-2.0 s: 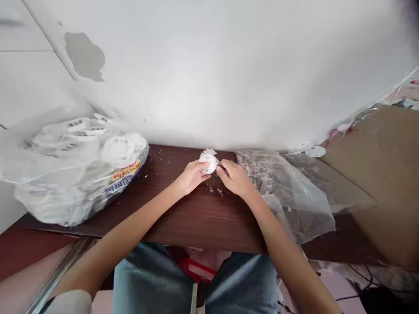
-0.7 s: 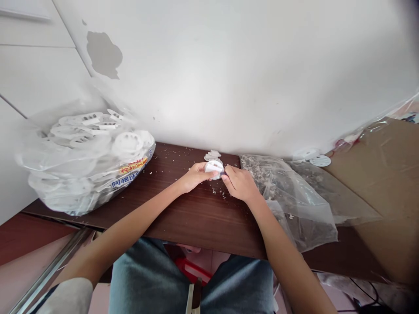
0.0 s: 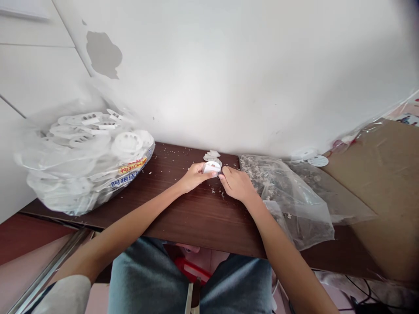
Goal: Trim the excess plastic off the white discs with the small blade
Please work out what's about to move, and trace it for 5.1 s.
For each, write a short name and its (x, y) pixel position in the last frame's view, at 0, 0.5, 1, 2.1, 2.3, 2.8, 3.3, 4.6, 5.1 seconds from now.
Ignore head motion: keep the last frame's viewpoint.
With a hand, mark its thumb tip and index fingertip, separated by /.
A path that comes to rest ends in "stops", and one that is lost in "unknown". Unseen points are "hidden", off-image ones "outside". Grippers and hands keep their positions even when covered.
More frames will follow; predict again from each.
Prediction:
small purple-handled blade: (221, 174) (220, 174) (219, 172) (230, 167) (228, 173) (225, 183) (210, 179) (235, 165) (229, 166)
white plastic disc: (212, 168) (212, 168) (212, 167) (199, 158) (199, 158) (200, 156) (202, 155) (215, 173) (219, 177)
left hand: (218, 174)/(217, 172) (218, 174)/(216, 172) (215, 172)/(213, 170) (208, 158)/(205, 157) (207, 158)/(203, 157) (209, 158)/(205, 154) (198, 152)/(206, 151) (217, 184)/(218, 161) (223, 189)/(219, 161)
right hand: (220, 175)/(224, 177) (220, 175)/(224, 177) (218, 173)/(222, 175) (222, 165)/(230, 175) (216, 176)/(226, 179) (218, 191)/(222, 191) (209, 181)/(206, 181) (226, 170)/(225, 169) (221, 172)/(222, 171)

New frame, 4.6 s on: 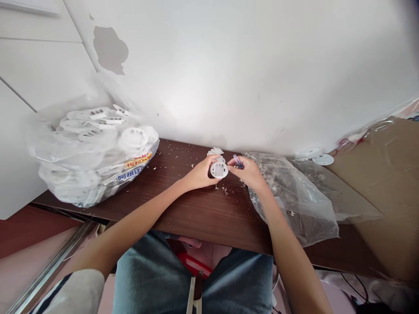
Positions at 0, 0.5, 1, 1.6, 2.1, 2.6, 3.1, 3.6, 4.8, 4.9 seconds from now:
white plastic disc: (219, 169) (223, 174) (223, 174) (223, 174) (224, 173) (226, 174) (225, 166) (220, 165) (224, 159) (223, 157)
left hand: (220, 181)/(221, 157) (226, 185)/(223, 157) (225, 183)/(222, 158) (226, 184)/(222, 158) (226, 183)/(223, 158) (227, 183)/(224, 158) (226, 174)/(229, 165) (221, 161)/(223, 163) (209, 158)/(216, 167) (210, 155)/(219, 167)
right hand: (229, 167)/(229, 166) (225, 169)/(225, 167) (225, 169)/(223, 168) (223, 170)/(221, 169) (224, 166)/(223, 166) (223, 168)/(225, 167) (229, 160)/(229, 156) (224, 159)/(225, 160) (230, 156)/(232, 159) (232, 157)/(232, 159)

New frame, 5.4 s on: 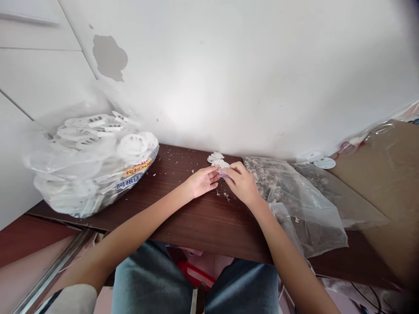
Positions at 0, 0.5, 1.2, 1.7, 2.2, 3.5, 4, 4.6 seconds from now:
small purple-handled blade: (225, 175) (228, 171) (227, 171) (228, 172) (228, 171) (253, 164) (231, 168) (229, 166)
white plastic disc: (221, 165) (218, 160) (219, 160) (219, 160) (219, 160) (213, 155) (218, 170) (214, 169)
left hand: (221, 166)/(219, 168) (221, 166)/(219, 161) (222, 168)/(224, 159) (222, 168)/(221, 160) (222, 168)/(222, 159) (219, 165)/(213, 156) (212, 171)/(216, 173) (217, 180)/(218, 160)
right hand: (227, 175)/(222, 174) (226, 174)/(226, 169) (225, 173)/(225, 173) (226, 174)/(224, 174) (225, 173)/(224, 174) (262, 153)/(252, 162) (223, 172)/(228, 175) (220, 171)/(223, 174)

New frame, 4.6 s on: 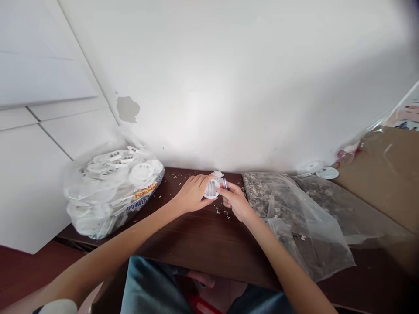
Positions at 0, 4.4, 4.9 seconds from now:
small purple-handled blade: (225, 184) (244, 176) (233, 186)
left hand: (215, 198)/(215, 180) (222, 176)/(219, 171) (214, 169)/(214, 167)
right hand: (216, 189)/(220, 192) (236, 177)/(236, 179) (232, 193)/(229, 193)

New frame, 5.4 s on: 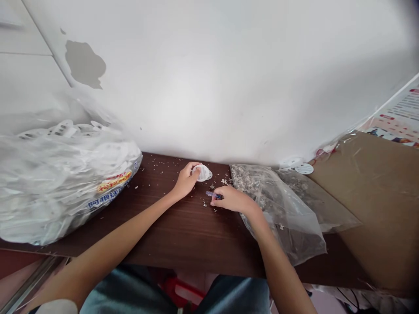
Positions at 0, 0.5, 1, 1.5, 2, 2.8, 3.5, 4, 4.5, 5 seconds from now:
small purple-handled blade: (213, 194) (222, 175) (220, 176) (219, 177) (217, 178) (221, 173) (220, 171) (220, 173) (219, 175) (218, 176)
white plastic disc: (202, 173) (206, 178) (210, 183) (210, 184) (210, 185) (209, 184) (210, 183) (209, 184) (206, 175) (208, 179)
left hand: (201, 168)/(201, 166) (205, 176)/(206, 170) (213, 183)/(213, 177) (213, 183)/(213, 176) (213, 183)/(212, 177) (211, 183)/(213, 176) (210, 181)/(212, 173) (210, 183)/(212, 174) (208, 176)/(208, 179) (211, 180)/(210, 180)
right hand: (213, 203)/(215, 206) (217, 179)/(218, 179) (216, 178)/(216, 181) (216, 179)/(215, 181) (215, 180)/(215, 182) (211, 179)/(216, 179) (216, 174)/(216, 179) (212, 177)/(213, 180) (210, 179)/(212, 178) (210, 181)/(211, 181)

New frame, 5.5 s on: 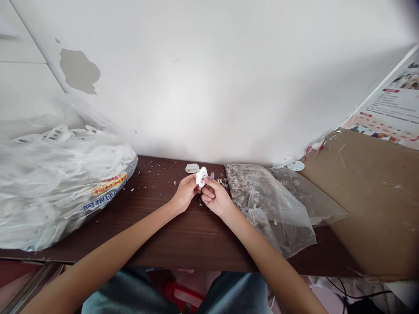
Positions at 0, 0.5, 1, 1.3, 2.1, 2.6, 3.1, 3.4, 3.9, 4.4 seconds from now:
left hand: (204, 179)/(202, 181) (205, 180)/(203, 181) (203, 181)/(202, 180) (201, 181)/(202, 179) (200, 170)/(210, 179) (201, 172)/(200, 170) (202, 174)/(200, 171) (203, 175)/(200, 172) (203, 177)/(200, 172) (204, 180)/(199, 174)
right hand: (204, 180)/(206, 180) (204, 179)/(207, 179) (203, 180)/(206, 179) (202, 181)/(206, 180) (207, 178)/(209, 177) (209, 178)/(208, 181) (208, 182)/(215, 190) (208, 183)/(214, 190) (207, 185)/(211, 191) (206, 186)/(210, 189)

